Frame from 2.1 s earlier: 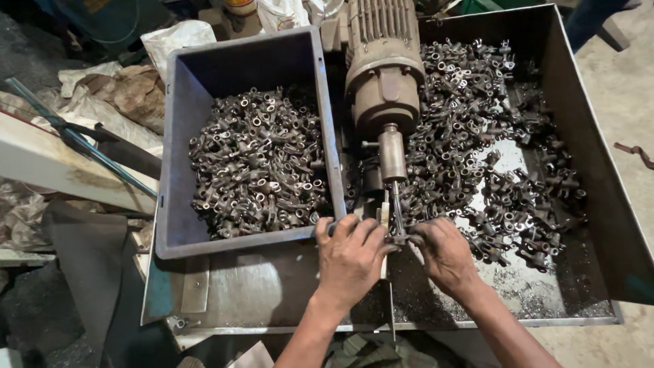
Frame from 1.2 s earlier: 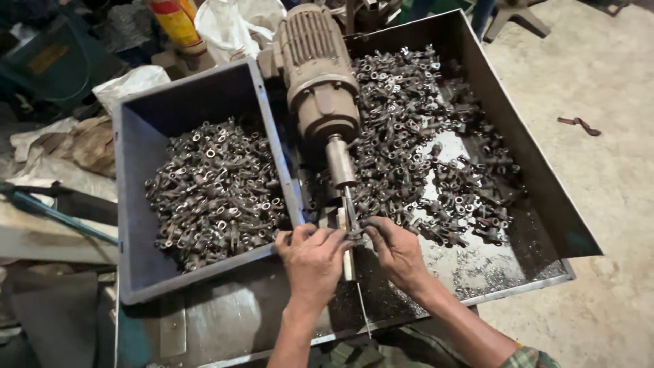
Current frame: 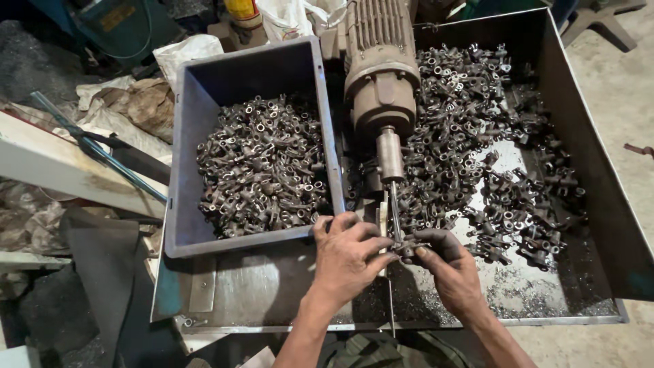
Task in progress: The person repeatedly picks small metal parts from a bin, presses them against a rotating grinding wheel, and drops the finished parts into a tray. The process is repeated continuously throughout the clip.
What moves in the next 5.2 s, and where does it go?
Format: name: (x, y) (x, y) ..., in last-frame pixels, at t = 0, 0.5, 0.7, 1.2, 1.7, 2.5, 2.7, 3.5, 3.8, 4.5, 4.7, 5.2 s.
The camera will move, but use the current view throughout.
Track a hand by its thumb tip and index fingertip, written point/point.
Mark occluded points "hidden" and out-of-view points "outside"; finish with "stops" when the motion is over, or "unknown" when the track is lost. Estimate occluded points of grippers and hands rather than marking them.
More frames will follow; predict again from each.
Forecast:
small forked metal part: (405, 247) (403, 239) (400, 236) (396, 235) (398, 253) hidden hidden hidden hidden hidden hidden hidden
small forked metal part: hidden hidden hidden hidden hidden (398, 257) (398, 249) (394, 239) (391, 240) hidden hidden hidden
small forked metal part: hidden hidden hidden hidden hidden hidden hidden hidden hidden hidden (503, 264) (393, 261)
left hand: (395, 258)/(389, 244) (390, 243)/(389, 235) (389, 241)/(388, 232) (386, 236)/(387, 228) (379, 254)/(379, 249) (394, 269)/(385, 241) (389, 267)/(387, 246) (380, 247)/(379, 233) (379, 246)/(378, 232) (267, 233)/(301, 219) (346, 234)/(342, 223) (387, 276)/(374, 248)
right hand: (421, 250)/(417, 235) (415, 246)/(414, 228) (411, 230)/(405, 226) (410, 219)/(402, 216) (419, 249)/(408, 254) (415, 266)/(406, 244) (414, 255)/(408, 237) (411, 241)/(408, 223) (407, 240)/(409, 222) (492, 271)/(506, 259) (498, 272)/(502, 264) (413, 266)/(409, 252)

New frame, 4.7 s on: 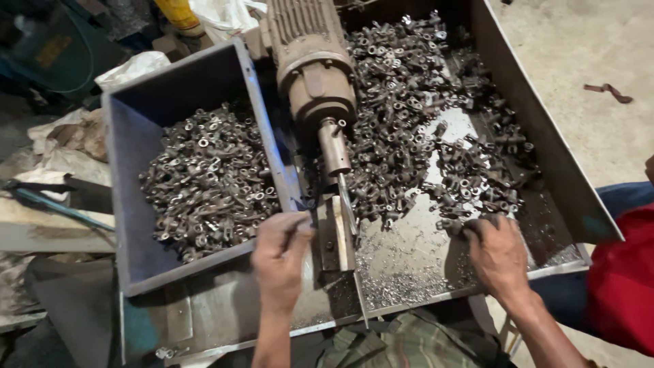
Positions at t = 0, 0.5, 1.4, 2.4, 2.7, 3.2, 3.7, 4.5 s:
small forked metal part: (472, 225) (363, 244) (355, 233) (350, 218) (354, 244) hidden hidden hidden
small forked metal part: hidden hidden hidden hidden hidden (476, 206) (362, 248) (363, 233)
left hand: (306, 229)/(302, 219) (357, 261)/(341, 236) (344, 244)/(338, 226) (345, 226)/(340, 218) (343, 248)/(340, 241) (288, 223)/(286, 209) (359, 263)/(339, 228) (358, 243)/(350, 222)
right hand: (469, 233)/(472, 225) (384, 245)/(379, 232) (370, 232)/(369, 219) (354, 196)/(340, 214) (364, 221)/(356, 250) (467, 218)/(475, 207) (383, 247)/(378, 239) (377, 239)/(374, 220)

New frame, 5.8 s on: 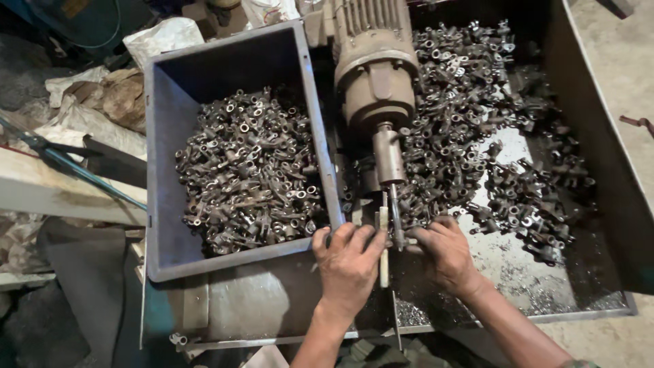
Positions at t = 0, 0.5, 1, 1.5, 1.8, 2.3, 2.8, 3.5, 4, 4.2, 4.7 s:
small forked metal part: (402, 242) (393, 237) (352, 243) hidden hidden hidden hidden hidden hidden hidden hidden
small forked metal part: hidden hidden hidden (539, 234) (408, 256) (402, 243) (401, 233) (311, 227) hidden hidden hidden
small forked metal part: hidden hidden hidden hidden (543, 256) (543, 256) (543, 256) (533, 246) (528, 241) (423, 265) (406, 257)
left hand: (381, 247)/(381, 232) (380, 247)/(380, 230) (348, 254)/(345, 243) (399, 274)/(374, 225) (401, 278)/(383, 238) (389, 253)/(387, 240) (387, 242)/(390, 225) (306, 239)/(310, 224) (401, 271)/(377, 223) (408, 285)/(382, 230) (395, 263)/(392, 246)
right hand: (408, 247)/(408, 232) (405, 241)/(402, 225) (447, 255)/(455, 235) (523, 234)/(532, 228) (431, 251)/(425, 239) (420, 239)/(416, 228) (418, 219)/(411, 216) (500, 258)/(499, 241) (516, 249)/(522, 240) (444, 264)/(437, 252) (419, 252)/(414, 242)

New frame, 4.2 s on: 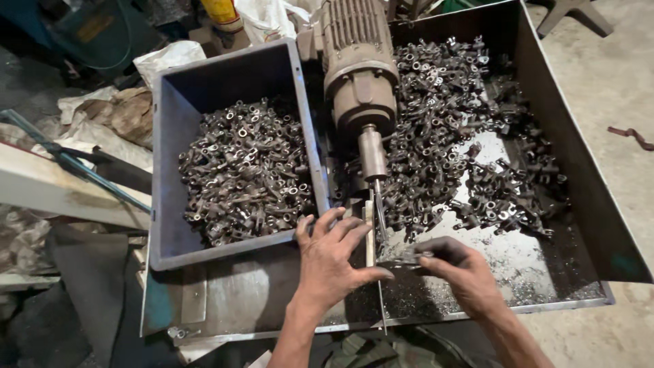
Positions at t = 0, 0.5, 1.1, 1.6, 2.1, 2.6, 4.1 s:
small forked metal part: (405, 260) (386, 249) (385, 238) (384, 230) (388, 234) hidden hidden
left hand: (390, 278)/(366, 227) (379, 259)/(376, 242) (377, 247)/(372, 231) (372, 237)/(374, 222) (374, 241)/(374, 232) (277, 222)/(294, 208) (366, 251)/(364, 225)
right hand: (428, 262)/(421, 252) (404, 250)/(399, 241) (402, 243)/(398, 235) (399, 231)/(397, 222) (395, 234)/(392, 225) (476, 232)/(464, 216) (395, 244)/(391, 235)

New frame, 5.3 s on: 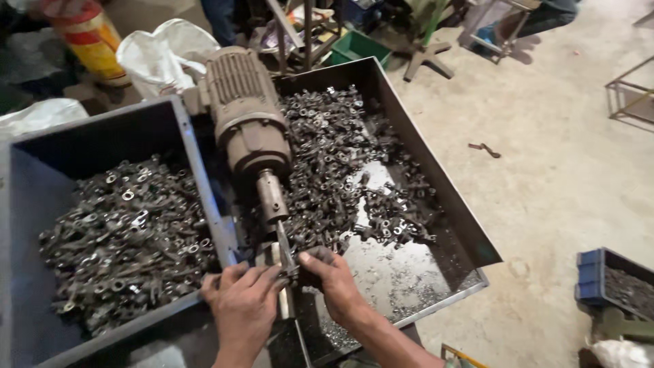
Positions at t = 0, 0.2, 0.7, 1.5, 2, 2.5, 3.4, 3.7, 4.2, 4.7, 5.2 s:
small forked metal part: (291, 272) (298, 290) hidden hidden hidden hidden hidden hidden hidden hidden hidden
small forked metal part: hidden hidden (360, 226) (301, 272) (297, 262) (297, 259) hidden hidden hidden hidden hidden
small forked metal part: hidden hidden hidden hidden hidden hidden hidden (346, 267) (307, 281) (297, 273) (295, 266)
left hand: (279, 283)/(277, 267) (281, 300)/(281, 287) (230, 270)/(230, 262) (288, 282)/(294, 266) (293, 267)/(284, 254) (287, 268)/(286, 254) (259, 279)/(252, 267) (300, 298)/(282, 273) (297, 295)/(292, 282) (284, 282)/(284, 273) (281, 276)/(284, 269)
right hand: (303, 255)/(301, 261) (310, 272)/(304, 280) (365, 234)/(363, 220) (308, 271)/(305, 259) (299, 254)/(300, 249) (307, 245)/(303, 245) (387, 227)/(386, 213) (356, 256)/(347, 252) (323, 275)/(314, 269) (305, 265)/(303, 262) (305, 255)/(303, 257)

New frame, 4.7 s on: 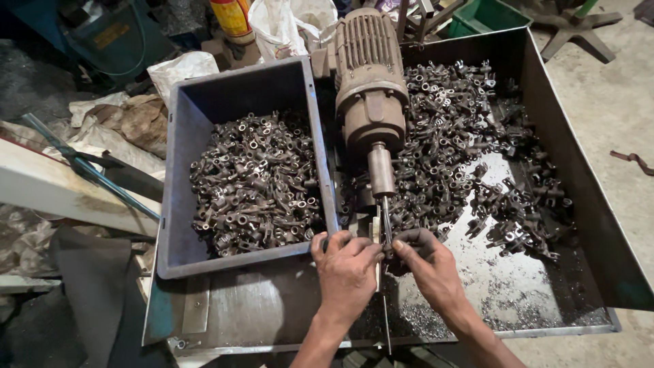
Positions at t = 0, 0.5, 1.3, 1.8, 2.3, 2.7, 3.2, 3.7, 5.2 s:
small forked metal part: (389, 250) (390, 243) (389, 264) hidden hidden hidden hidden hidden hidden
small forked metal part: hidden hidden hidden hidden (393, 268) (391, 258) (388, 253) (386, 253) hidden
left hand: (377, 256)/(379, 248) (375, 250)/(379, 243) (376, 263)/(378, 259) (301, 227)/(308, 215) (391, 288)/(380, 251) (386, 269)/(383, 256) (381, 258)/(379, 246) (381, 260)/(378, 245) (320, 237)/(321, 225)
right hand: (399, 245)/(395, 241) (401, 235)/(397, 236) (404, 253)/(397, 256) (490, 231)/(474, 209) (411, 275)/(401, 261) (406, 263)/(400, 253) (405, 256)/(399, 247) (404, 254)/(398, 246) (505, 249)/(486, 230)

